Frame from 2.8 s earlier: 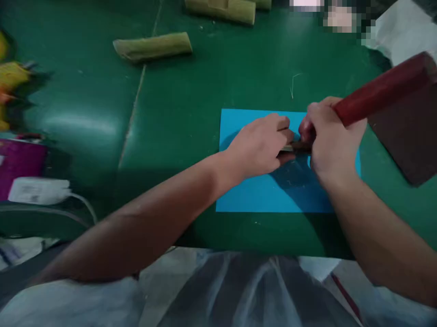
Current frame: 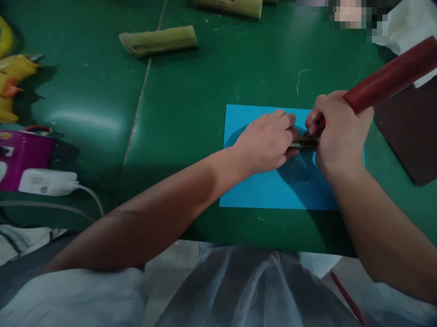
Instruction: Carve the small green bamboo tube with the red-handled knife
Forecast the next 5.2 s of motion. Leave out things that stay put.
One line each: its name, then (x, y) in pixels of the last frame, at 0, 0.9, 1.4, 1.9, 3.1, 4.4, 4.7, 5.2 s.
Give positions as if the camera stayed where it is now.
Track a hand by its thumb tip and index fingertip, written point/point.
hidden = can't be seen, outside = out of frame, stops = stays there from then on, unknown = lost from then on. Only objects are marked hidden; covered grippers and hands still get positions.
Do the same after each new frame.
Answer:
red-handled carving knife: (370, 92) (364, 93) (370, 91) (368, 93) (371, 94) (368, 102) (365, 99) (360, 96)
right hand: (313, 101)/(321, 121) (304, 94)/(319, 120) (312, 96)/(322, 124) (311, 100)/(317, 121) (313, 98)/(321, 124) (312, 104)/(322, 129) (309, 100)/(318, 125) (299, 103)/(316, 127)

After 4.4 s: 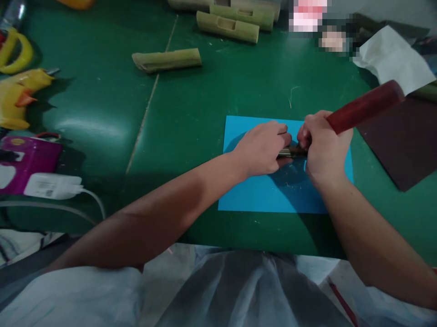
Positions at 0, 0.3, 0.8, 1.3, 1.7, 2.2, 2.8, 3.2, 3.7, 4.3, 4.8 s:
red-handled carving knife: (348, 116) (346, 114) (342, 111) (369, 121) (357, 117) (355, 117) (353, 118) (348, 113) (354, 109) (346, 108) (351, 104)
right hand: (302, 116)/(311, 138) (300, 113)/(308, 134) (291, 115)/(307, 137) (323, 109)/(329, 135) (306, 110)/(313, 138) (305, 112)/(310, 133) (301, 115)/(308, 133) (296, 117)/(305, 135) (307, 113)/(312, 134) (294, 112)/(304, 132) (303, 112)/(307, 129)

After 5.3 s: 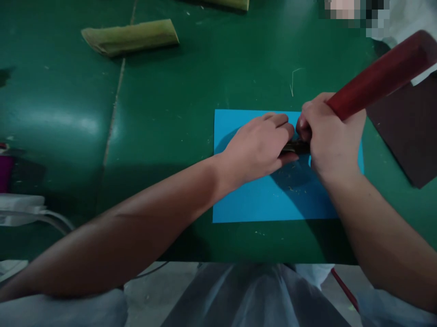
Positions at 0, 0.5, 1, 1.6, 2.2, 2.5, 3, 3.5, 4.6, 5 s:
red-handled carving knife: (363, 90) (373, 88) (365, 88) (367, 90) (363, 90) (353, 92) (363, 89) (363, 89) (356, 90) (364, 86)
right hand: (300, 104)/(308, 124) (309, 108)/(317, 124) (301, 97)/(312, 122) (303, 106)/(314, 127) (303, 104)/(314, 124) (286, 99)/(312, 127) (302, 108)/(313, 127) (300, 107)/(313, 126) (291, 103)/(310, 125) (304, 108)/(315, 129)

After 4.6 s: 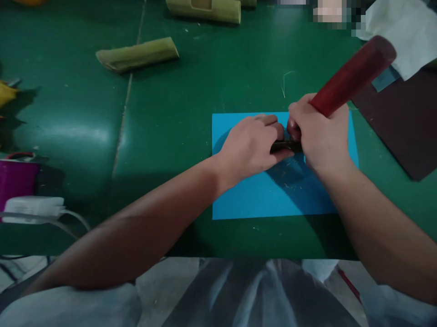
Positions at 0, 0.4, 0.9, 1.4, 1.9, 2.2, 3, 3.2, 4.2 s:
red-handled carving knife: (340, 88) (346, 83) (346, 87) (337, 83) (351, 88) (351, 89) (341, 82) (347, 84) (344, 86)
right hand: (282, 103)/(300, 123) (294, 107)/(304, 126) (286, 99)/(301, 123) (278, 103)/(302, 128) (293, 101)/(304, 126) (292, 102)/(302, 125) (286, 108)/(306, 127) (289, 107)/(305, 127) (290, 100)/(301, 125)

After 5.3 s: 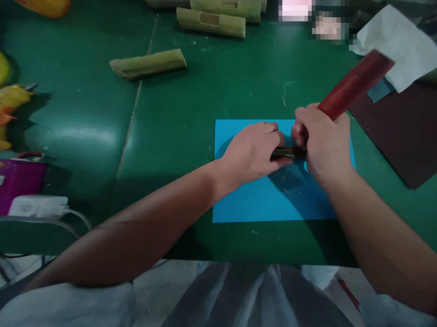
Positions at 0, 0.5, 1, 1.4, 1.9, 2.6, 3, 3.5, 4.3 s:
red-handled carving knife: (342, 95) (341, 99) (328, 99) (331, 98) (338, 101) (336, 101) (337, 104) (345, 104) (342, 103)
right hand: (291, 107)/(305, 133) (291, 107)/(303, 131) (284, 115)/(298, 130) (284, 124)/(306, 139) (288, 112)/(300, 135) (289, 117)/(301, 135) (285, 126)/(304, 142) (291, 115)/(303, 135) (283, 114)/(306, 141)

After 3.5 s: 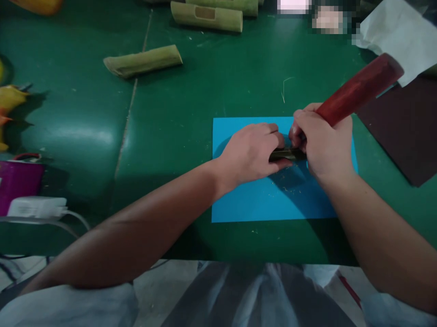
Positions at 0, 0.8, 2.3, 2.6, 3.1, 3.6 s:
red-handled carving knife: (345, 100) (343, 99) (360, 104) stops
left hand: (286, 160)/(278, 152) (288, 161)/(280, 153) (282, 126)/(277, 102) (276, 121)/(264, 124) (275, 126)/(274, 109) (271, 116)/(275, 79)
right hand: (290, 113)/(302, 133) (282, 111)/(305, 139) (301, 108)/(313, 135) (301, 106)/(313, 134) (299, 99)/(310, 134) (300, 106)/(309, 135)

